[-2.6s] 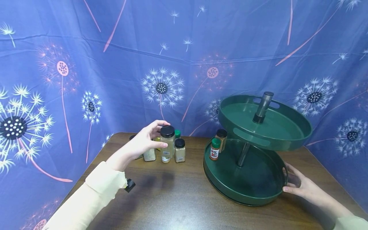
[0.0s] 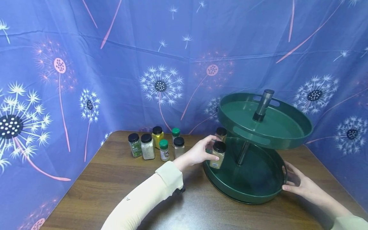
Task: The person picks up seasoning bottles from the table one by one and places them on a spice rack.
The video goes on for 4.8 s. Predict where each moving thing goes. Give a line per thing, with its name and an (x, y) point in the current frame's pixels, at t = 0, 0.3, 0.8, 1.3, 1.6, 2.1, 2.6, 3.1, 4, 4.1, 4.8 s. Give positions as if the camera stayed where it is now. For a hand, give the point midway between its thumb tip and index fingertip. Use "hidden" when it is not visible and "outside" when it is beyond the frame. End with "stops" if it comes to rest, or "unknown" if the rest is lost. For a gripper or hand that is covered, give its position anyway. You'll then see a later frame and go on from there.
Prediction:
left hand: (224, 150) (225, 153) (224, 155) (221, 154) (221, 154) (218, 151) (212, 144) (201, 139) (167, 129) (163, 129) (139, 130)

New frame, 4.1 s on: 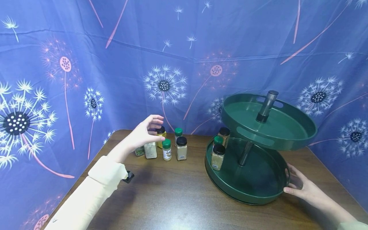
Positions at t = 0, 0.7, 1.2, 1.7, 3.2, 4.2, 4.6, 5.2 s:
black-capped jar of green herbs: (139, 151) (139, 151) (139, 151) (141, 145) (140, 144) (137, 132) (137, 127) (139, 121)
left hand: (167, 128) (143, 129) (138, 133) (140, 137) (140, 140) (135, 127) (136, 121) (139, 114)

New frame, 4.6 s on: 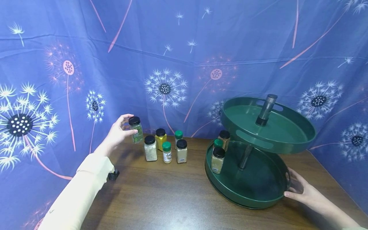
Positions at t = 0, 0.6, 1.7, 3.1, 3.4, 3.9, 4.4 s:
black-capped jar of green herbs: (137, 130) (138, 124) (160, 121) (194, 135) (199, 139) (207, 146) (215, 155)
left hand: (137, 123) (140, 116) (162, 113) (197, 126) (203, 130) (212, 138) (222, 145)

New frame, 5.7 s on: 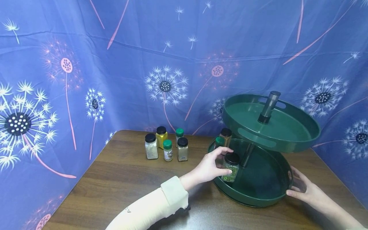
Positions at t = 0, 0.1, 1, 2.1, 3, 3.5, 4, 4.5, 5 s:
left hand: (237, 163) (237, 163) (233, 168) (220, 164) (217, 166) (219, 167) (217, 165) (214, 163) (213, 160)

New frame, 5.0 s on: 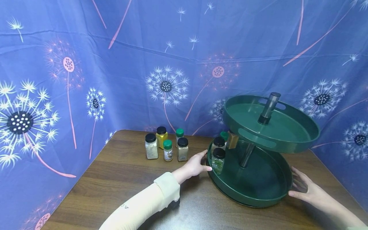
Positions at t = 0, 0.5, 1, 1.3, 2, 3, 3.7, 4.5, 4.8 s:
left hand: (213, 160) (213, 163) (219, 170) (221, 171) (219, 168) (213, 159) (213, 155) (212, 152) (212, 152)

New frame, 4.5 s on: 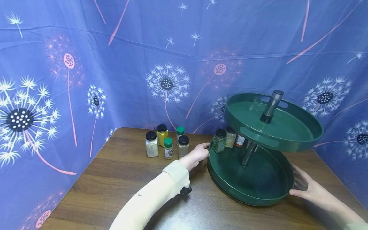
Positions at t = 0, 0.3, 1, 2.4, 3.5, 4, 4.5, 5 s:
left hand: (213, 150) (213, 150) (211, 146) (174, 138) (149, 139) (151, 139) (154, 140) (155, 142)

